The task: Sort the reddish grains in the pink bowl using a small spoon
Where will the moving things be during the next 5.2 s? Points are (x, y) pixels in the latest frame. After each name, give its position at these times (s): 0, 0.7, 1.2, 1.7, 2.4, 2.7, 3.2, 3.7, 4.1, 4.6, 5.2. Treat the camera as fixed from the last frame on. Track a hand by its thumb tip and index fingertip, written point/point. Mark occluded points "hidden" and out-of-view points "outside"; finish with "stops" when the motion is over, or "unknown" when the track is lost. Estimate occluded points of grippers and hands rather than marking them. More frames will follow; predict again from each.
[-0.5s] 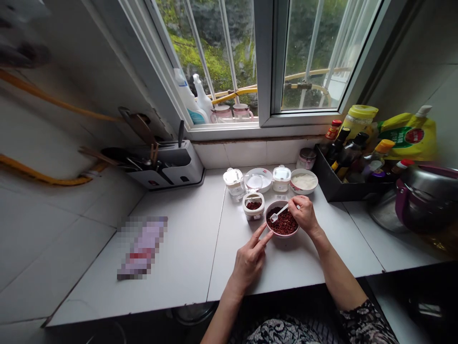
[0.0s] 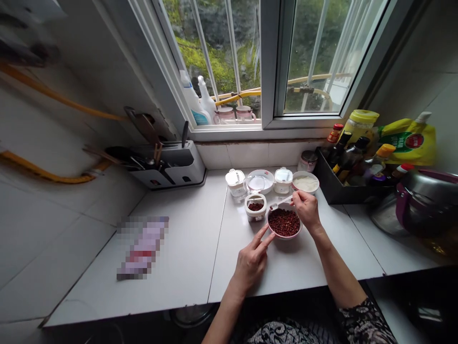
small white plastic spoon: (282, 202) (283, 208) (281, 215) (282, 212) (280, 203) (271, 195) (280, 203) (280, 217) (281, 217) (282, 215) (281, 208)
right hand: (294, 192)/(293, 204) (294, 198)/(294, 209) (288, 203)/(291, 214) (292, 200)/(295, 213) (291, 193)/(291, 204) (284, 189)/(283, 199) (291, 196)/(289, 206) (286, 205)/(289, 215) (289, 204)/(292, 214) (289, 203)/(292, 214) (292, 197)/(292, 208)

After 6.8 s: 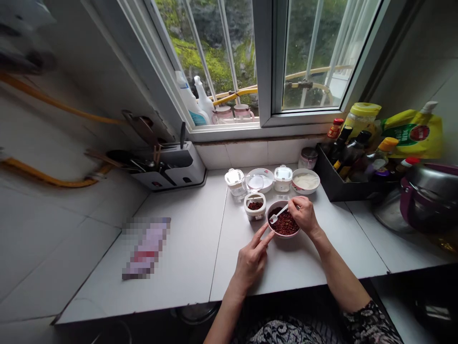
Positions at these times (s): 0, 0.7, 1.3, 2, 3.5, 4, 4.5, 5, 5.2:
small white plastic spoon: (280, 213) (279, 212) (280, 211) (281, 209) (277, 195) (281, 202) (279, 211) (280, 210) (282, 208)
left hand: (260, 248)/(275, 231) (260, 248)/(275, 230) (260, 247)/(275, 230) (269, 235)/(271, 220) (274, 234)/(269, 216) (271, 235)/(273, 221) (269, 235)/(275, 226) stops
right hand: (288, 200)/(291, 212) (289, 200)/(291, 212) (290, 199)/(292, 211) (292, 198)/(292, 210) (288, 188)/(286, 200) (294, 194)/(291, 203) (286, 201)/(288, 212) (290, 198)/(292, 210) (292, 197)/(294, 210)

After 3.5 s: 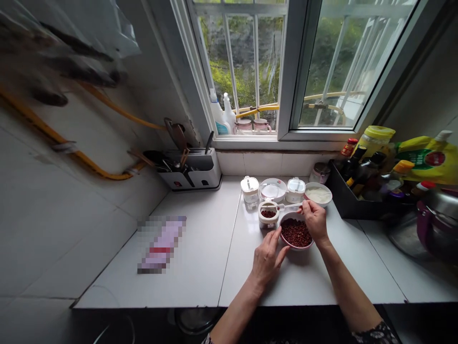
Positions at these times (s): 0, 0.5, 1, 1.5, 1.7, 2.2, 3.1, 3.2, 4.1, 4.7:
small white plastic spoon: (291, 205) (295, 213) (292, 222) (292, 221) (294, 219) (295, 218) (283, 208) (293, 207) (290, 224) (292, 222)
left hand: (285, 245)/(282, 226) (283, 245)/(285, 231) (281, 245)/(287, 237) stops
right hand: (303, 200)/(299, 212) (308, 206)/(304, 215) (299, 212)/(300, 224) (303, 210)/(304, 223) (304, 209)/(306, 222) (306, 209)/(306, 220) (294, 207)/(291, 214) (305, 205)/(301, 215) (298, 212)/(300, 224) (302, 211)/(304, 223)

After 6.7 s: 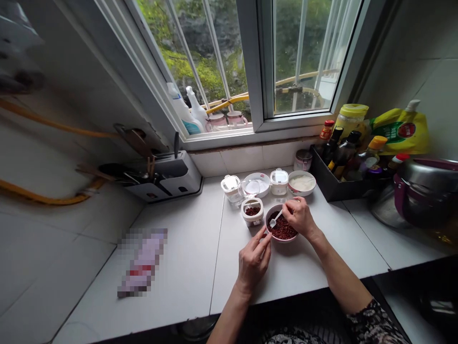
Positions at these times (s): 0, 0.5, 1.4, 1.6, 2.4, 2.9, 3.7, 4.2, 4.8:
small white plastic spoon: (278, 217) (279, 216) (279, 203) (268, 199) (279, 213) (279, 214) (278, 215) (280, 209) (265, 203)
right hand: (283, 205)/(286, 215) (284, 204)/(289, 215) (289, 194)/(289, 205) (280, 194)/(279, 204) (284, 203)/(287, 213) (285, 202)/(288, 213) (287, 201)/(290, 214) (290, 197)/(290, 209) (275, 201)/(272, 209)

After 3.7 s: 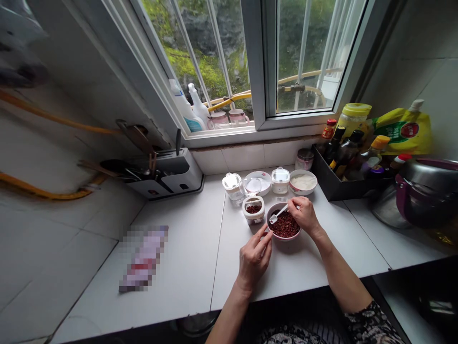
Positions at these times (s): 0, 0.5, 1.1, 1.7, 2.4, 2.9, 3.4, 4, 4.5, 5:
small white plastic spoon: (279, 213) (281, 207) (266, 201) (277, 219) (280, 214) (273, 199) (265, 202) (278, 216) (279, 214) (280, 210)
right hand: (288, 200)/(291, 212) (291, 196)/(291, 207) (276, 200)/(273, 207) (283, 205)/(286, 216) (289, 200)/(292, 212) (286, 190)/(285, 202) (276, 200)/(274, 207) (282, 204)/(284, 214) (285, 201)/(289, 212) (289, 197)/(291, 208)

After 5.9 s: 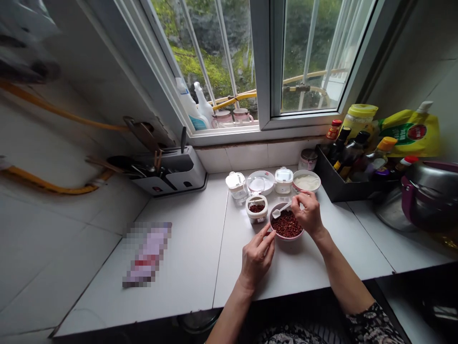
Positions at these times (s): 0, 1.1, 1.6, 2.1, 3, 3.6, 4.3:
small white plastic spoon: (283, 208) (283, 213) (275, 198) (283, 206) (284, 215) (285, 205) (281, 202)
right hand: (293, 197)/(293, 208) (292, 199)/(295, 211) (286, 191)/(285, 202) (295, 196)/(294, 208) (290, 202)/(294, 213) (295, 194)/(295, 206) (294, 196)/(291, 205)

